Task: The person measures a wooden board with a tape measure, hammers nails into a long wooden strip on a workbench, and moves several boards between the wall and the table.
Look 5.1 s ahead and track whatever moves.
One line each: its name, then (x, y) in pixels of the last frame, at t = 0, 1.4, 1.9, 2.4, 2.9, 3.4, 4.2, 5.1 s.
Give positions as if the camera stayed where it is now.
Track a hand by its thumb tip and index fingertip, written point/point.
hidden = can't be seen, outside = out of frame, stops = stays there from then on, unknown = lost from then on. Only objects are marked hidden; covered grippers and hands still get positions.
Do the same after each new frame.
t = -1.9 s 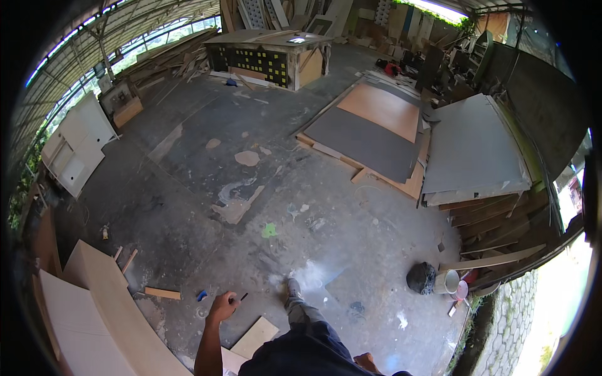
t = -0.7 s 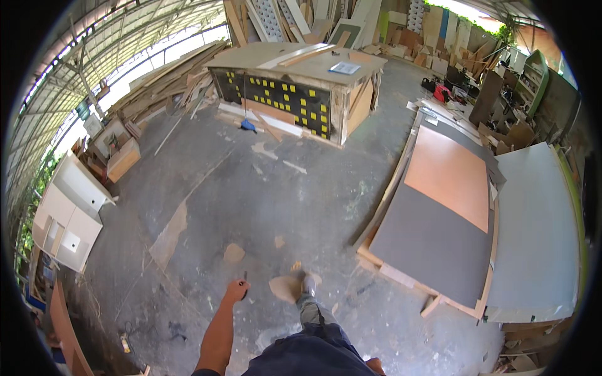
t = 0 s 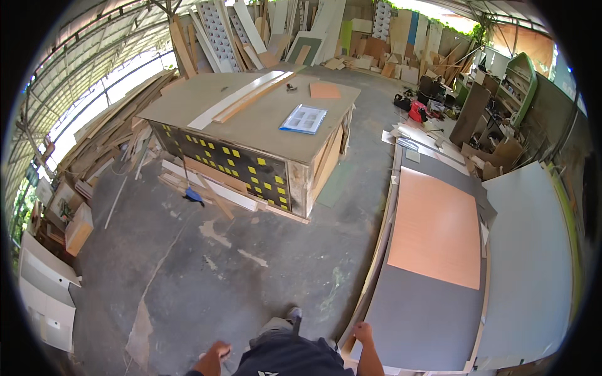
black and yellow tape measure: (224, 356) (388, 66) (376, 78) (357, 75) (331, 63) (302, 65) (268, 71) (245, 65)
left hand: (234, 345)/(232, 350) (391, 67)/(395, 64) (381, 78)/(380, 77) (360, 75)/(359, 75) (333, 63)/(332, 64) (311, 103)/(310, 106) (267, 69)/(266, 71) (244, 64)/(244, 66)
right hand: (354, 327)/(355, 329) (410, 199)/(410, 202) (412, 147)/(412, 150) (374, 100)/(374, 101) (366, 105)/(367, 106) (323, 71)/(323, 72) (308, 80)/(309, 81) (249, 56)/(249, 57)

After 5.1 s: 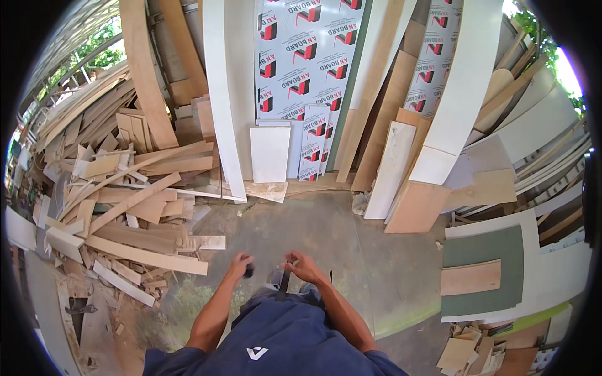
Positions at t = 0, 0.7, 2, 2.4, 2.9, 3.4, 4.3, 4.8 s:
black and yellow tape measure: (248, 271) (357, 152) (340, 88) (331, 84) (326, 80) (326, 78) (325, 79) (330, 81)
left hand: (257, 259)/(255, 259) (319, 149)/(319, 152) (313, 257)/(312, 260) (331, 236)/(330, 238) (319, 242)/(318, 242) (324, 239)/(323, 240) (323, 237)/(322, 237) (317, 229)/(317, 230)
right hand: (289, 264)/(293, 256) (355, 156)/(357, 153) (342, 89)/(342, 87) (332, 83)/(332, 83) (326, 79)/(325, 79) (328, 78)/(325, 78) (326, 79)/(322, 79) (331, 80)/(328, 80)

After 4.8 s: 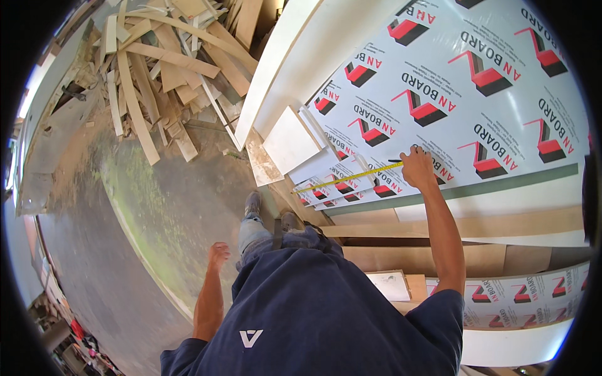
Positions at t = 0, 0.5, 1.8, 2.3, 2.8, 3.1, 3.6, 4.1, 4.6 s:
black and yellow tape measure: (407, 164) (412, 186) hidden (302, 327) (308, 304) (317, 296) (317, 199) (146, 213) (78, 218)
narrow AN BOARD printed offcut: (335, 182) (335, 182) (336, 180) (371, 186) (491, 203) (441, 176) (248, 190) (98, 217) (60, 225)
left hand: (225, 244)/(226, 243) (234, 222)/(235, 220) (367, 185)/(344, 152) (398, 182)/(383, 140) (523, 173)/(533, 112) (530, 143)/(507, 43) (300, 115)/(170, 36) unknown
right hand: (408, 165)/(406, 160) (413, 191)/(412, 184) (289, 333)/(287, 333) (302, 320)/(300, 321) (305, 297)/(304, 300) (318, 288)/(319, 290) (302, 204)/(306, 191) (137, 228)/(136, 210) (76, 230)/(73, 216)

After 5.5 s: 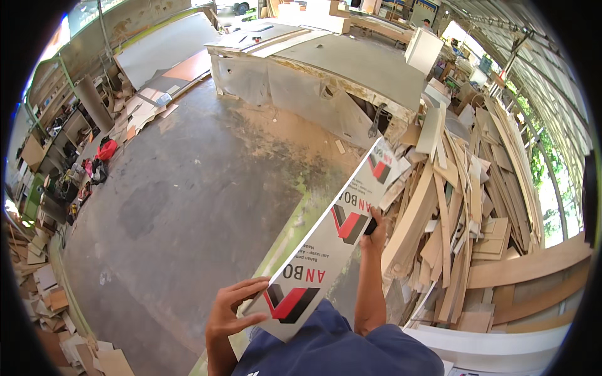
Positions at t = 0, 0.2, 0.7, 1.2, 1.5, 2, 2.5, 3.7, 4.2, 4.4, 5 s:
black and yellow tape measure: (370, 226) (345, 201) (312, 149) (321, 98) (315, 83) (310, 78) (331, 91) (322, 100) (310, 104) (319, 94) (278, 70)
narrow AN BOARD printed offcut: (334, 237) (307, 201) (271, 133) (294, 89) (299, 71) (310, 64) (333, 83) (336, 79) (339, 80) (334, 65) (329, 60)
long white board: (290, 42) (290, 42) (290, 42) (290, 42) (290, 42) (290, 42) (286, 48) (364, 61) (377, 68) stops
left hand: (270, 315)/(268, 280) (251, 271)/(249, 232) (209, 145)/(219, 138) (249, 105)/(255, 103) (261, 85)/(266, 84) (280, 73)/(285, 74) (252, 73)/(252, 79) (344, 63)/(348, 67) (329, 93)/(331, 100) (309, 74)/(311, 78) (251, 62)/(247, 58)
right hand: (374, 209)/(370, 201) (351, 189)/(345, 181) (322, 146)/(321, 143) (331, 101)/(332, 100) (326, 86)/(326, 87) (314, 83)/(320, 85) (330, 96)/(336, 99) (326, 104)/(328, 107) (318, 108)/(321, 111) (321, 99)/(324, 102) (279, 76)/(280, 78)

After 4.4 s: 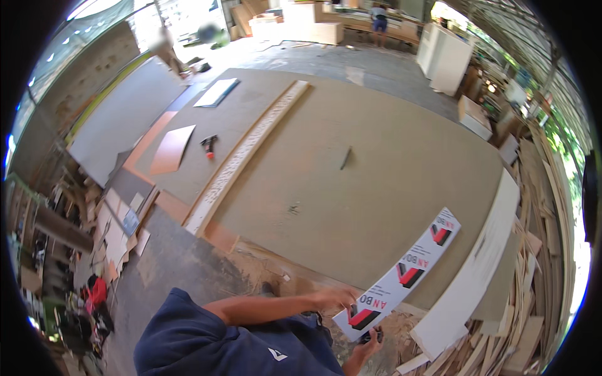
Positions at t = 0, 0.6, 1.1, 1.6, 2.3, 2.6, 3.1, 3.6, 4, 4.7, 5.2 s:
black and yellow tape measure: (371, 336) (283, 285) (233, 261) (184, 211) (181, 202) (198, 206) (251, 215) (227, 196) stops
narrow AN BOARD printed offcut: (404, 275) (396, 265) stops
long wooden strip with speckled white face: (243, 152) (237, 149) (224, 141) (128, 132) (117, 110) (151, 111) (138, 101) (138, 101) (138, 101) (184, 122) (182, 121)
claw hammer with red and black handle: (210, 147) (210, 147) (210, 147) (210, 147) (210, 147) (210, 147) (216, 150) (195, 137) (201, 150) (231, 192) (219, 192)
left hand: (350, 302)/(354, 300) (217, 224)/(207, 209) (221, 231)/(215, 210) (104, 213)/(106, 223) (102, 176)/(102, 181) (207, 155)/(213, 157) (228, 162)/(222, 153) (197, 147)/(207, 152) (204, 165)/(208, 166) (209, 206)/(218, 193) (208, 206)/(218, 194)
right hand: (373, 330)/(377, 327) (284, 277)/(286, 275) (236, 254)/(240, 254) (184, 219)/(195, 214) (178, 208)/(196, 208) (200, 206)/(211, 208) (256, 211)/(266, 209) (220, 168)/(223, 167) (219, 159)/(217, 161) (242, 194)/(236, 198) (236, 194)/(233, 198)

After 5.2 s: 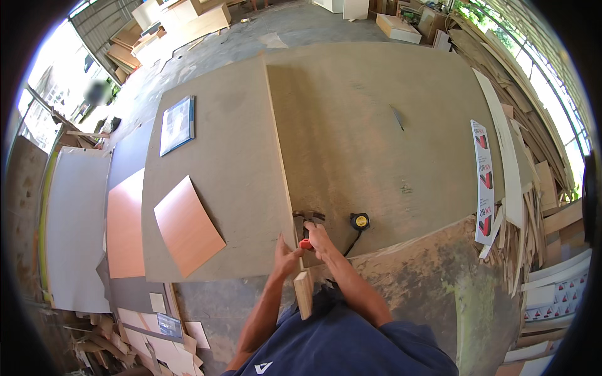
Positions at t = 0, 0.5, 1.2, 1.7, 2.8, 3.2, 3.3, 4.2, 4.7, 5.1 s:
long wooden strip with speckled white face: (283, 169) (275, 168) (272, 176) (266, 185) (259, 210) (257, 211) (261, 207) (255, 199) (260, 230) (261, 217)
claw hammer with red and black handle: (308, 227) (315, 217) (308, 218) (285, 194) (315, 184) (300, 178) (297, 179) (407, 196) hidden hidden
left hand: (302, 252)/(296, 231) (295, 252)/(287, 232) (288, 255)/(281, 235) (278, 275)/(266, 256) (270, 349)/(263, 327) (270, 352)/(264, 329) (271, 349)/(264, 325) (316, 246)/(297, 221) (319, 252)/(284, 234) (326, 248)/(296, 230)
right hand: (316, 216)/(313, 223) (312, 214)/(309, 221) (305, 210)/(304, 219) (284, 190)/(283, 200) (311, 178)/(305, 185) (293, 174)/(288, 183) (297, 172)/(293, 179) (411, 191)/(409, 195) (392, 198)/(403, 185) (359, 222)/(367, 201)

